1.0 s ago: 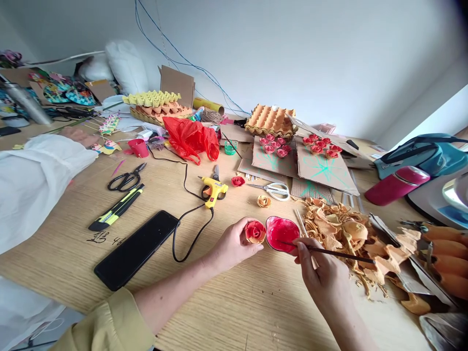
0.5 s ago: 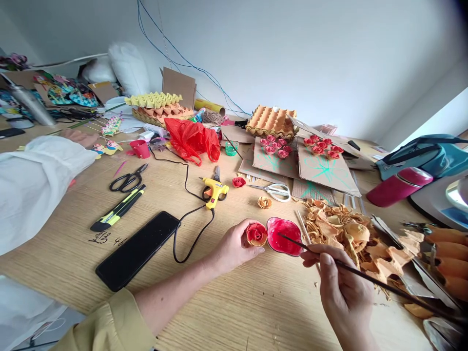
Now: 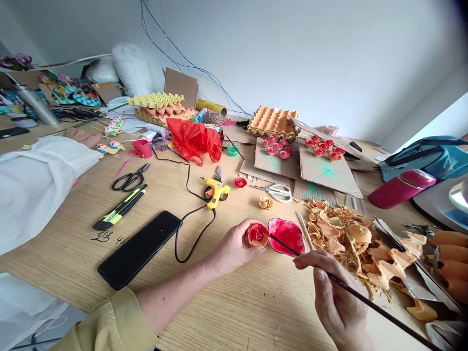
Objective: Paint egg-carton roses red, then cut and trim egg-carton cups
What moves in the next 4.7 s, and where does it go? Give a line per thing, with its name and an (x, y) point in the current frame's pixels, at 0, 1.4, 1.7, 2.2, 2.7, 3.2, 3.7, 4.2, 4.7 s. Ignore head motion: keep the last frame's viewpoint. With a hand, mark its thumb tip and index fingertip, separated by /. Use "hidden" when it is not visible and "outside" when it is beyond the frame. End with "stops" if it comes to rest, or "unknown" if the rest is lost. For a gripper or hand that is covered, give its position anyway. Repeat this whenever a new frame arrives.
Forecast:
long dark paintbrush: (333, 278) (311, 291) (319, 282) (319, 288) (333, 260) (326, 255) (320, 282) (315, 286) (313, 287)
red-painted egg-carton rose: (257, 235) (258, 238) (257, 237) (256, 233) (253, 226) (254, 229) (256, 233) (257, 236) (259, 238)
left hand: (266, 251)/(265, 231) (263, 249)/(265, 234) (264, 249)/(264, 232) (266, 248)/(263, 230) (262, 241)/(259, 224) (262, 243)/(261, 223) (264, 246)/(265, 227) (262, 247)/(266, 230) (263, 250)/(266, 233)
right hand: (315, 270)/(300, 266) (293, 279)/(282, 270) (305, 276)/(294, 269) (302, 278)/(290, 273) (306, 251)/(299, 250) (303, 250)/(296, 250) (305, 275)/(294, 268) (300, 279)/(290, 270) (295, 276)/(284, 269)

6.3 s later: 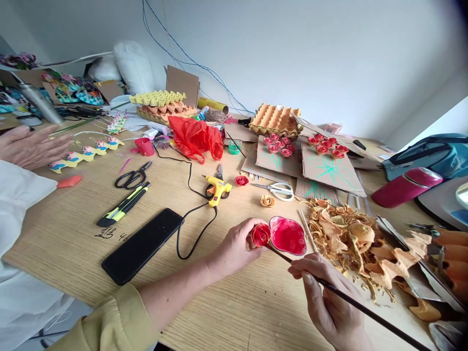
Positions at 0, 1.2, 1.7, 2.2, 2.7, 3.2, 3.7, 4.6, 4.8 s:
long dark paintbrush: (328, 286) (348, 271) (334, 257) (341, 277) (325, 281) (332, 282) (334, 277) stops
red-painted egg-carton rose: (260, 235) (256, 230) (255, 228) (257, 231) (259, 234) (257, 230) (256, 228) stops
left hand: (263, 247)/(267, 231) (266, 244)/(263, 224) (265, 242)/(261, 225) (266, 245)/(265, 227) (268, 246)/(268, 230) (268, 243)/(265, 227) (268, 245)/(263, 223) (275, 243)/(263, 228) (272, 240)/(261, 227)
right hand: (302, 274)/(291, 271) (317, 256)/(306, 253) (304, 246)/(298, 246) (319, 267)/(304, 259) (307, 269)/(293, 263) (307, 270)/(295, 262) (314, 268)/(300, 261) stops

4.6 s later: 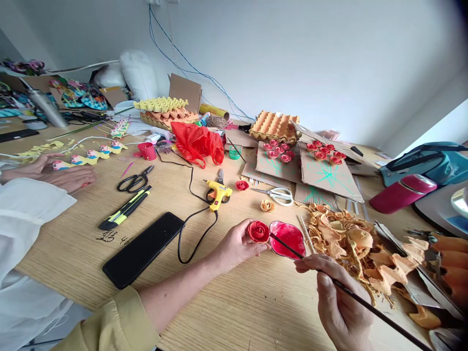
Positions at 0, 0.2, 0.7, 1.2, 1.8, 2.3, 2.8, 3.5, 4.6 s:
long dark paintbrush: (334, 282) (332, 282) (339, 269) (336, 274) (337, 271) (336, 274) (331, 278) (339, 275) (339, 275)
right hand: (319, 275)/(303, 267) (316, 273)/(300, 265) (327, 264)/(313, 255) (320, 267)/(306, 257) (322, 264)/(308, 255) (322, 266)/(307, 259) (317, 271)/(299, 264) (325, 271)/(308, 265) (326, 272)/(309, 265)

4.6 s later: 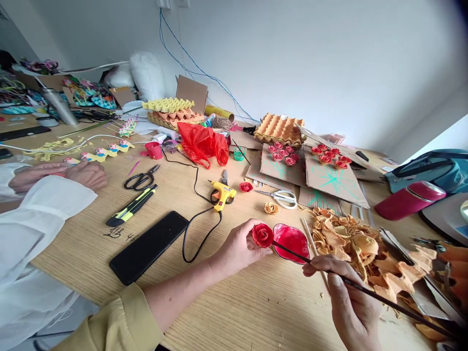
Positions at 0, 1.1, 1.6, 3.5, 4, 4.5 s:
long dark paintbrush: (345, 281) (350, 278) (346, 281) hidden (369, 261) (378, 263)
red-painted egg-carton rose: (263, 236) (265, 235) (264, 236) (264, 196) (263, 196) hidden
left hand: (277, 252)/(267, 232) (279, 252)/(274, 239) (280, 251)/(272, 238) (264, 203)/(264, 195) (263, 213)/(269, 192) (270, 212)/(275, 199)

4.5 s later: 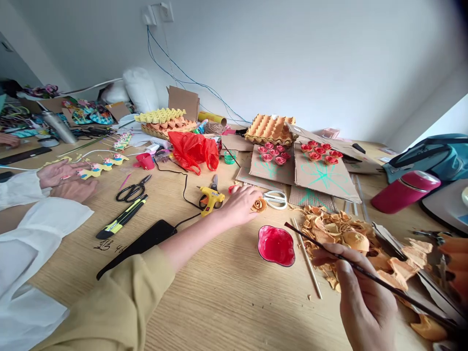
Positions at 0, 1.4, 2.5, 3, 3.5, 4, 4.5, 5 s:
long dark paintbrush: (351, 264) (333, 267) (301, 283) (294, 289) (294, 290) (294, 291) (304, 288) (307, 287)
tan egg-carton rose: (258, 205) (249, 233) (250, 241) stops
left hand: (257, 215)/(262, 202) (257, 248)/(254, 225) (257, 258)/(261, 234) (258, 258)/(262, 233) (257, 262)/(263, 234) (256, 259)/(261, 232) stops
right hand: (338, 262)/(324, 251) (307, 259)/(300, 257) (284, 276)/(272, 269) (277, 278)/(267, 273) (279, 281)/(266, 270) (281, 283)/(268, 273) (284, 279)/(272, 269) (287, 278)/(275, 271)

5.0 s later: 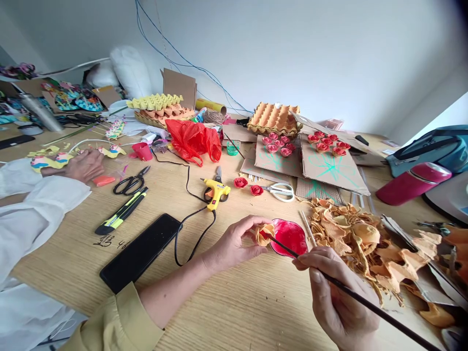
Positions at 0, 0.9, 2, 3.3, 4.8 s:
long dark paintbrush: (335, 283) (340, 283) (337, 282) (352, 273) (336, 279)
tan egg-carton rose: (264, 235) (267, 234) (266, 237) (261, 225) (259, 232)
left hand: (273, 252)/(272, 226) (267, 243)/(273, 223) (264, 235)/(274, 233) (265, 235)/(264, 212) (270, 242)/(266, 226)
right hand: (309, 273)/(299, 266) (318, 276)/(308, 269) (308, 267)/(302, 260) (317, 257)/(310, 255) (308, 267)/(300, 261)

